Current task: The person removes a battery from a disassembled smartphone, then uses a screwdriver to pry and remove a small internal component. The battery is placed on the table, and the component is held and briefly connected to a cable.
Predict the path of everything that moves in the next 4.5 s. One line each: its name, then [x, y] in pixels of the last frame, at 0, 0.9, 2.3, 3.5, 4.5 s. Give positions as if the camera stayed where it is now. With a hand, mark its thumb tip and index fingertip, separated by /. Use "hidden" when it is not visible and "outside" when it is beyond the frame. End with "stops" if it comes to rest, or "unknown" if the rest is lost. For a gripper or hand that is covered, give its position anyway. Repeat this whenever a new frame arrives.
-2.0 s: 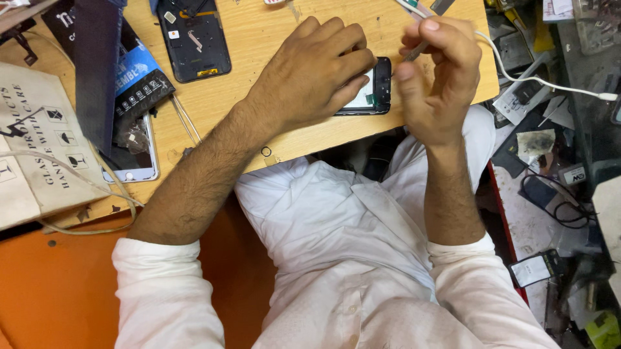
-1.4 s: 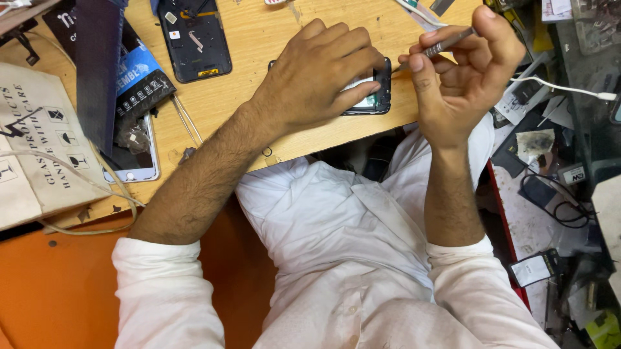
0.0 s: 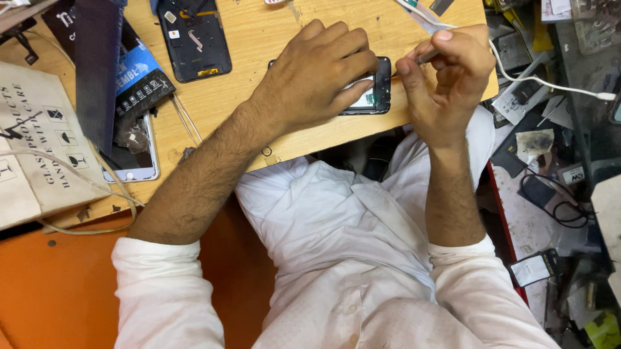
silver precision screwdriver: [427, 56] [433, 51] [424, 55] [436, 57] [439, 57]
small black plastic speaker cover: [384, 84] [385, 85] [388, 85] [387, 93] [385, 99]
left hand: [368, 88]/[368, 71] [370, 89]/[373, 71] [377, 103]/[373, 70] [373, 98]/[375, 74] [383, 93]/[381, 78]
right hand: [410, 63]/[442, 29] [416, 56]/[471, 22] [410, 60]/[443, 34] [425, 58]/[478, 31] [431, 56]/[488, 27]

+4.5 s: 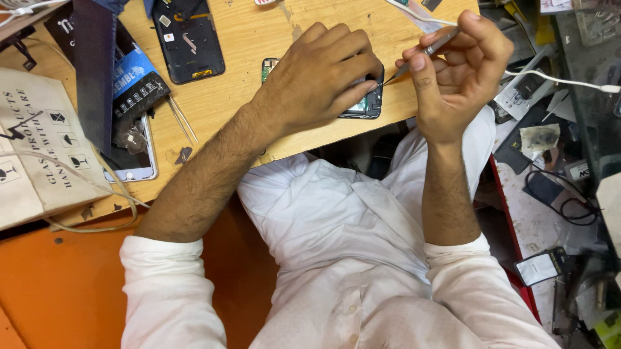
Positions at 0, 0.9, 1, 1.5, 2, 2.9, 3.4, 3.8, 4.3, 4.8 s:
silver precision screwdriver: [427, 51] [472, 36] [471, 37] [467, 37] [436, 43] [392, 44] [391, 43] [391, 52] [398, 51] [404, 63]
left hand: [373, 89]/[370, 74] [386, 71]/[382, 64] [388, 68]/[382, 62] [378, 71]/[370, 70] [318, 39]/[305, 37] [212, 3]/[196, 1] unknown
right hand: [419, 51]/[472, 19] [461, 36]/[526, 14] [461, 38]/[526, 16] [456, 37]/[520, 15] [427, 42]/[485, 16] [387, 54]/[409, 23] [393, 47]/[411, 23] [391, 44]/[412, 27] [403, 47]/[410, 21] [407, 56]/[409, 34]

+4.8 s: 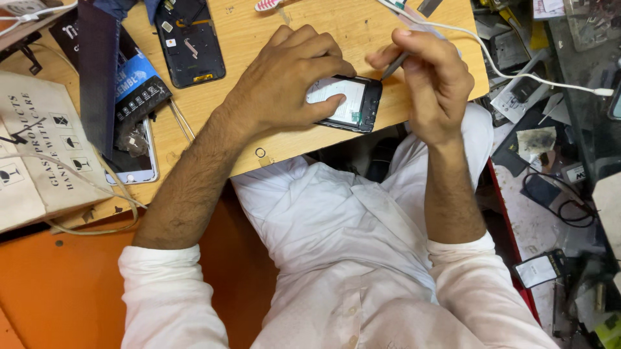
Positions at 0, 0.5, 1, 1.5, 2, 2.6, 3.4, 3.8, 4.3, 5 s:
silver precision screwdriver: [395, 64] [406, 60] [413, 52] [420, 53] [419, 52] [395, 61] [403, 53] [393, 57] [383, 62] [387, 63]
left hand: [336, 103]/[346, 79] [341, 103]/[347, 78] [357, 100]/[356, 78] stops
right hand: [398, 58]/[399, 36] [401, 58]/[417, 22] [397, 59]/[455, 15] [407, 57]/[463, 17] [404, 57]/[459, 18] [390, 62]/[411, 28] [388, 62]/[432, 22] [384, 67]/[415, 32] [386, 62]/[393, 42] [395, 56]/[399, 42]

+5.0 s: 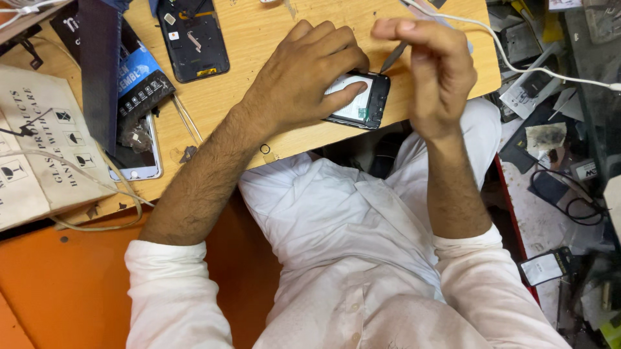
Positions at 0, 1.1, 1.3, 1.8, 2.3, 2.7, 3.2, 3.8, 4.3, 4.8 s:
silver precision screwdriver: [395, 54] [436, 32] [441, 33] [426, 36] [437, 46] [441, 42] [434, 43] [437, 39] [440, 42] [423, 140]
left hand: [362, 91]/[359, 70] [360, 90]/[357, 70] [359, 87]/[357, 67] [368, 78]/[356, 70] [359, 76]/[351, 68] [360, 79]/[352, 70] [359, 80]/[353, 70] [360, 79]/[351, 71] [359, 78]/[351, 70] [358, 77]/[346, 69]
right hand: [404, 47]/[409, 32] [429, 35]/outside [425, 34]/[497, 3] [413, 42]/[490, 6] [421, 46]/[482, 14] [422, 44]/[492, 13] [419, 45]/[479, 11] [422, 40]/[489, 9] [425, 48]/[493, 15] [407, 137]/[465, 144]

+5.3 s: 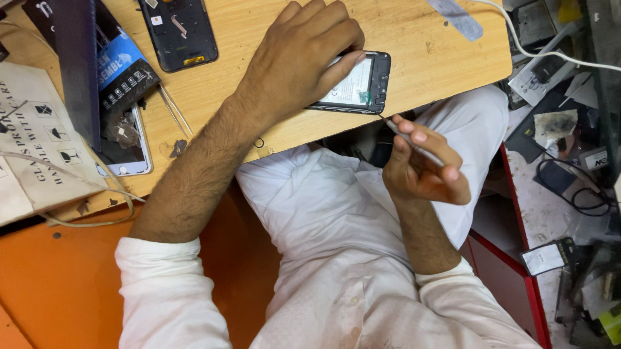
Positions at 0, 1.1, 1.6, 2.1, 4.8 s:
opened smartphone with exposed battery: [330, 80] [319, 75] [319, 75] [321, 75] [300, 80]
silver precision screwdriver: [415, 144] [428, 121] [493, 92] [407, 92] [353, 114]
small black plastic speaker cover: [380, 83] [382, 64] [380, 81] [369, 71] hidden
left hand: [355, 59]/[345, 50] [368, 94]/[361, 90] [355, 78]/[355, 70] [346, 39]/[338, 33] unknown
right hand: [399, 136]/[444, 161] [412, 120]/[453, 144] [465, 81]/[519, 53] [380, 90]/[394, 77] [358, 117]/[335, 71]

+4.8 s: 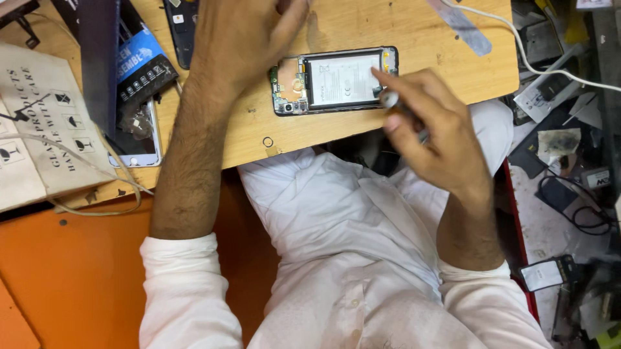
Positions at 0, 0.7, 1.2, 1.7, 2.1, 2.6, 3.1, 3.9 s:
opened smartphone with exposed battery: [335, 80] [348, 77] [354, 58] [356, 59] [360, 57] [358, 58] [360, 58] [354, 59]
silver precision screwdriver: [403, 110] [468, 9] stops
right hand: [387, 119]/[370, 74] [431, 47]/[431, 35] [404, 97]/[399, 73] [398, 108]/[393, 75] [386, 118]/[395, 74] [404, 102]/[395, 76] [403, 99]/[401, 86] [396, 71]/[406, 68]

